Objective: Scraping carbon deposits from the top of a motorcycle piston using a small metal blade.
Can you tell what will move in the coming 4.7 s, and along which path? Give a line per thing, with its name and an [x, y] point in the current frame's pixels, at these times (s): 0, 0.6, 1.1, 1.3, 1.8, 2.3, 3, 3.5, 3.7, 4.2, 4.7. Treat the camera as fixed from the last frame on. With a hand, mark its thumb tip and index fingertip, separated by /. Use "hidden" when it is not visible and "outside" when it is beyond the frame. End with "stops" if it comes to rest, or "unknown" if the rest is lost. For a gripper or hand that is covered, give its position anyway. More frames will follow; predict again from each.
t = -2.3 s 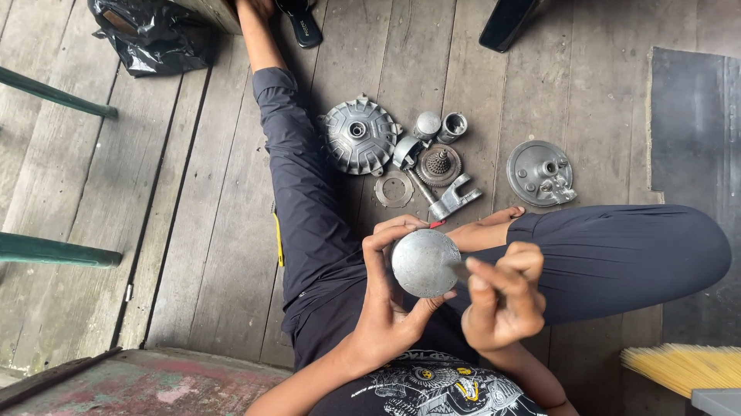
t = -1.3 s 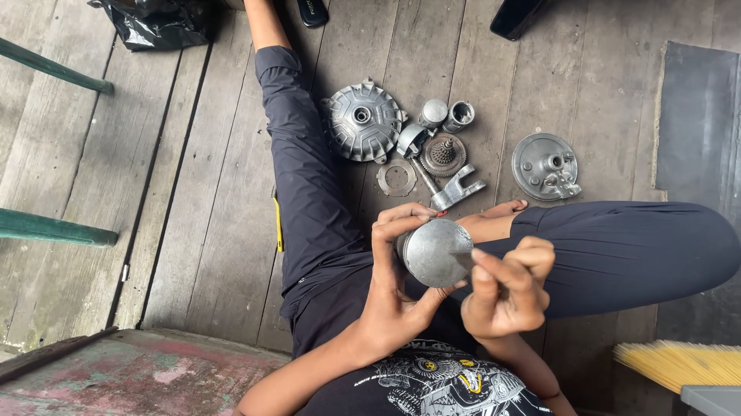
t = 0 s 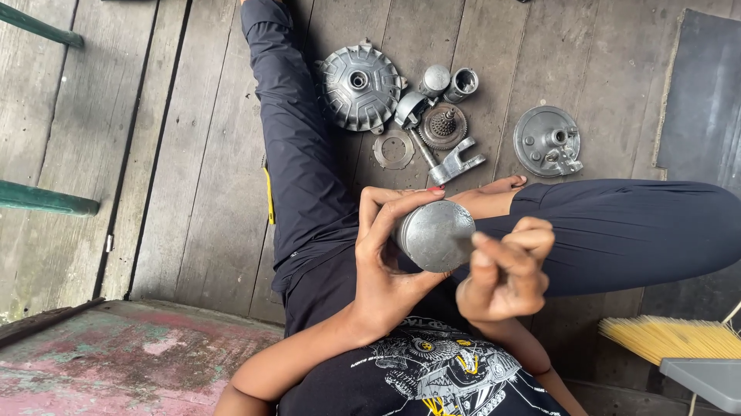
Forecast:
small metal blade: [463, 244] [450, 257] [441, 263] [449, 257] [453, 246] [459, 242] [447, 242] [445, 240] [435, 251] [436, 251] [426, 255]
left hand: [470, 252]/[438, 188] [471, 255]/[435, 189] [471, 254]/[432, 192] [471, 253]/[431, 190] [465, 250]/[428, 190] [465, 246]/[429, 189] [464, 245]/[427, 188] [457, 242]/[422, 189] stops
right hand: [481, 249]/[476, 231] [470, 261]/[463, 248] [456, 265]/[452, 254] [467, 263]/[461, 246] [475, 250]/[466, 234] [478, 244]/[474, 227] [466, 244]/[462, 226] [462, 237]/[455, 222] [452, 248]/[446, 236] [453, 248]/[447, 234] [441, 255]/[435, 241]

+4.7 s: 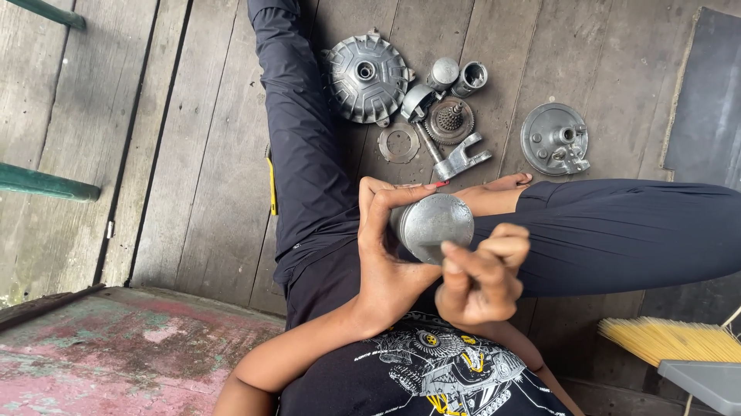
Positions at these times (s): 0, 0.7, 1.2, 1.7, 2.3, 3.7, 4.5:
silver motorcycle piston: [437, 229] [435, 230] [436, 228] [436, 230] [438, 230] [456, 256] [427, 158]
small metal blade: [434, 252] [456, 234] [428, 256] [440, 254] [463, 242] [510, 227] [500, 212]
left hand: [469, 242]/[432, 189] [465, 244]/[432, 191] [470, 243]/[431, 191] [474, 245]/[435, 192] [471, 244]/[439, 188] [485, 292]/[455, 212] [457, 169]/[438, 129]
right hand: [450, 253]/[444, 238] [473, 234]/[471, 218] [442, 263]/[440, 248] [456, 256]/[455, 244] [483, 241]/[479, 225] [524, 233]/[519, 222] [513, 214]/[508, 200]

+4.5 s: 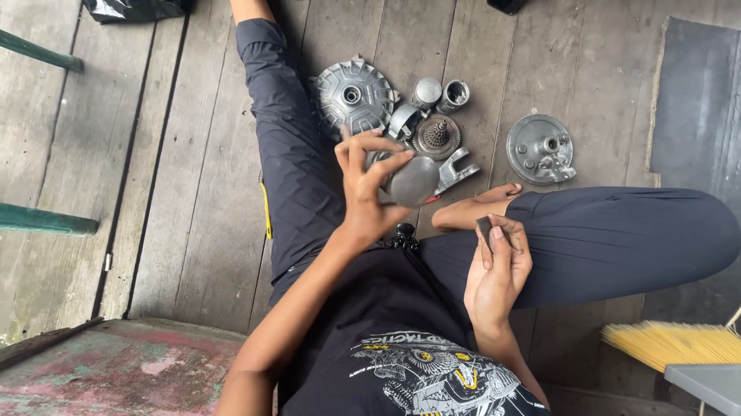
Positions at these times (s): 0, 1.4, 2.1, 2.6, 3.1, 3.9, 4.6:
silver motorcycle piston: [409, 180] [419, 253] [415, 249] [410, 243] [406, 240] stops
small metal blade: [484, 229] [446, 265] [442, 260] [435, 255] [426, 258] [428, 254] [412, 263]
left hand: [439, 189]/[417, 153] [435, 274]/[422, 214] [432, 268]/[411, 208] [428, 264]/[405, 204] [426, 261]/[397, 200] [425, 262]/[395, 199] [419, 264]/[395, 200]
right hand: [497, 230]/[491, 217] [464, 276]/[458, 261] [458, 271]/[455, 258] [452, 267]/[448, 252] [442, 269]/[437, 253] [447, 264]/[437, 248] [432, 273]/[422, 258]

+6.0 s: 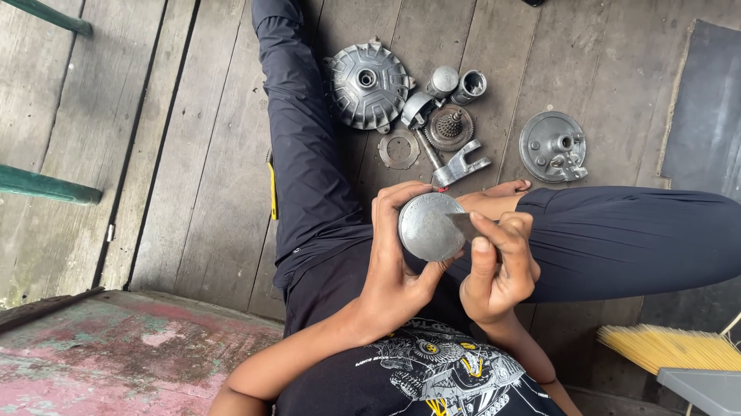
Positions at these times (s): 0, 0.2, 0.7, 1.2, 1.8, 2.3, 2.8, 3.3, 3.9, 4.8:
small metal blade: [462, 223] [445, 243] [442, 242] [443, 240] [434, 249] [474, 235] [445, 256] [446, 252] [464, 235] [443, 247]
left hand: [465, 240]/[430, 186] [462, 240]/[429, 186] [459, 242]/[426, 186] [458, 240]/[421, 183] [458, 239]/[423, 182] [470, 255]/[440, 190] [465, 248]/[432, 193] stops
right hand: [478, 232]/[469, 210] [463, 253]/[455, 231] [464, 253]/[452, 230] [464, 252]/[454, 230] [454, 260]/[444, 240] [494, 247]/[486, 222] [467, 268]/[455, 245] [465, 266]/[455, 242] [482, 248]/[474, 223] [461, 258]/[451, 236]

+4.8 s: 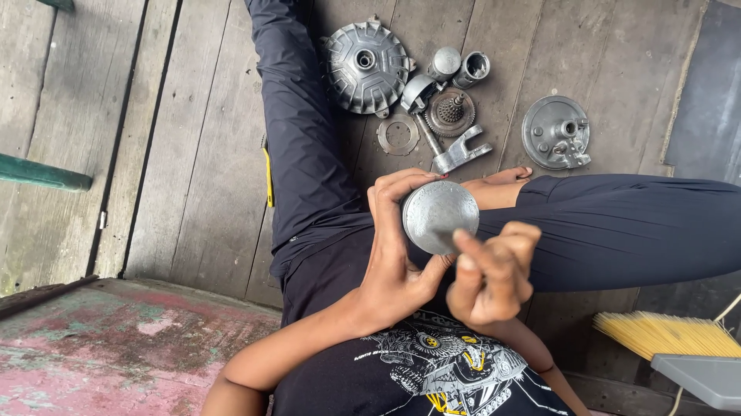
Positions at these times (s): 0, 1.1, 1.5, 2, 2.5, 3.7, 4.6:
silver motorcycle piston: [440, 217] [439, 215] [436, 216] [435, 218] [442, 218] [441, 235] [453, 240]
small metal blade: [447, 240] [453, 234] [461, 221] [454, 225] [444, 245] [464, 235] [479, 231]
left hand: [470, 237]/[434, 179] [469, 233]/[432, 177] [464, 232]/[429, 178] [461, 232]/[430, 178] [463, 236]/[437, 179] [455, 263]/[447, 196] [475, 272]/[454, 195]
right hand: [466, 252]/[455, 229] [471, 248]/[464, 221] [476, 234]/[472, 207] [471, 239]/[467, 212] [466, 259]/[456, 232] [479, 250]/[474, 232] [498, 244]/[492, 222]

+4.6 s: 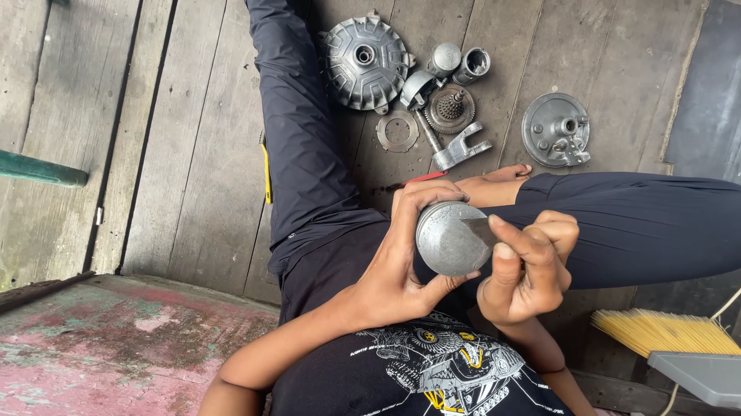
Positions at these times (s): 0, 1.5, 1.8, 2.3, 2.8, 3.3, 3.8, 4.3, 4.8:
silver motorcycle piston: [453, 238] [450, 233] [450, 229] [448, 227] [447, 222] stops
small metal blade: [478, 229] [459, 260] [458, 255] [464, 241] [453, 249] [445, 249] [451, 245] [446, 251] [433, 250]
left hand: [474, 270]/[454, 193] [457, 265]/[448, 189] [456, 261]/[445, 187] [463, 260]/[442, 186] [452, 255]/[442, 183] [452, 251]/[439, 177] stops
right hand: [498, 242]/[492, 221] [478, 270]/[469, 257] [478, 262]/[468, 248] [485, 251]/[475, 239] [472, 259]/[464, 247] [462, 262]/[454, 242] [468, 256]/[461, 241] [462, 261]/[455, 245] [451, 263]/[444, 247]

